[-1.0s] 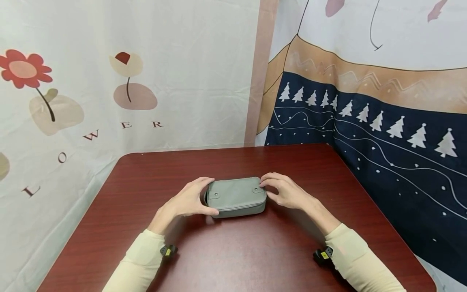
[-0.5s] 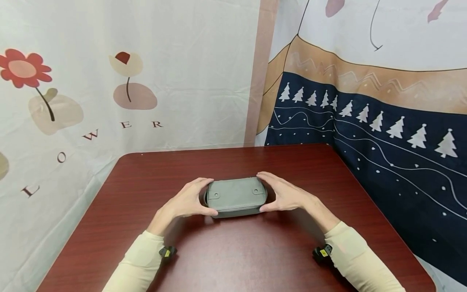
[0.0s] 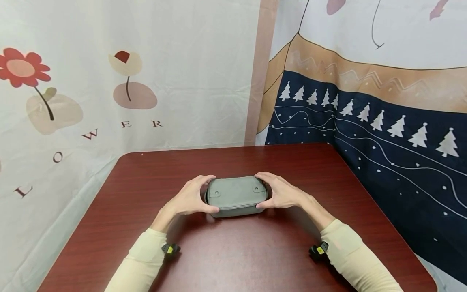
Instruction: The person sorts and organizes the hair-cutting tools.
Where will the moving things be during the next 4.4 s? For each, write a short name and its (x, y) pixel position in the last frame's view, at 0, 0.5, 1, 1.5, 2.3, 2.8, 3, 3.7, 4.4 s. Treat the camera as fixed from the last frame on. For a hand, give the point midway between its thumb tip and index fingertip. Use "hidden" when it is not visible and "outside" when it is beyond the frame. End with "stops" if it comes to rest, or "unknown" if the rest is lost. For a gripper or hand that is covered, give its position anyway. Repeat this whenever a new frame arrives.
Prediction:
right hand: (249, 190) (250, 189) (251, 176) (249, 174) (248, 177) (247, 179) (247, 179) (249, 180) (249, 173)

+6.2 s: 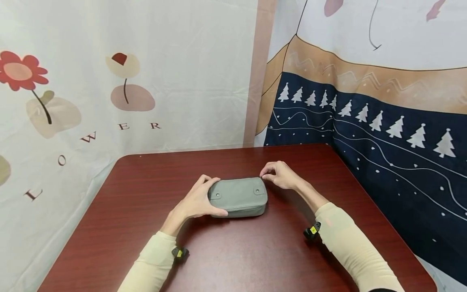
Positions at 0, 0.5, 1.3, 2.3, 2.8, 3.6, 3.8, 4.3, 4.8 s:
right hand: (255, 178) (258, 177) (266, 194) (266, 199) (266, 199) (258, 204) (256, 205) (247, 207) (234, 210)

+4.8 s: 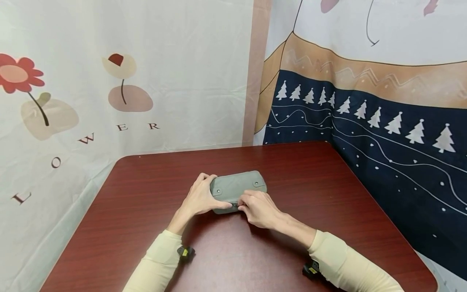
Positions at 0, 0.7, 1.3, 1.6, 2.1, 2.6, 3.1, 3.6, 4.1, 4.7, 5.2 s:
left hand: (218, 191) (217, 189) (216, 188) (216, 188) (217, 188) (217, 187) (222, 207) (226, 216) (224, 213) (221, 212) (214, 210)
right hand: (234, 209) (239, 197) (238, 188) stops

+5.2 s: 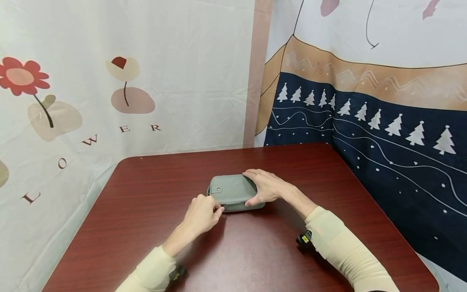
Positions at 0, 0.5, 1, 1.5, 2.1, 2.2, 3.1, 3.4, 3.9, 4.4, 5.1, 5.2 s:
left hand: (215, 211) (201, 210) (195, 203) (197, 191) (200, 182) stops

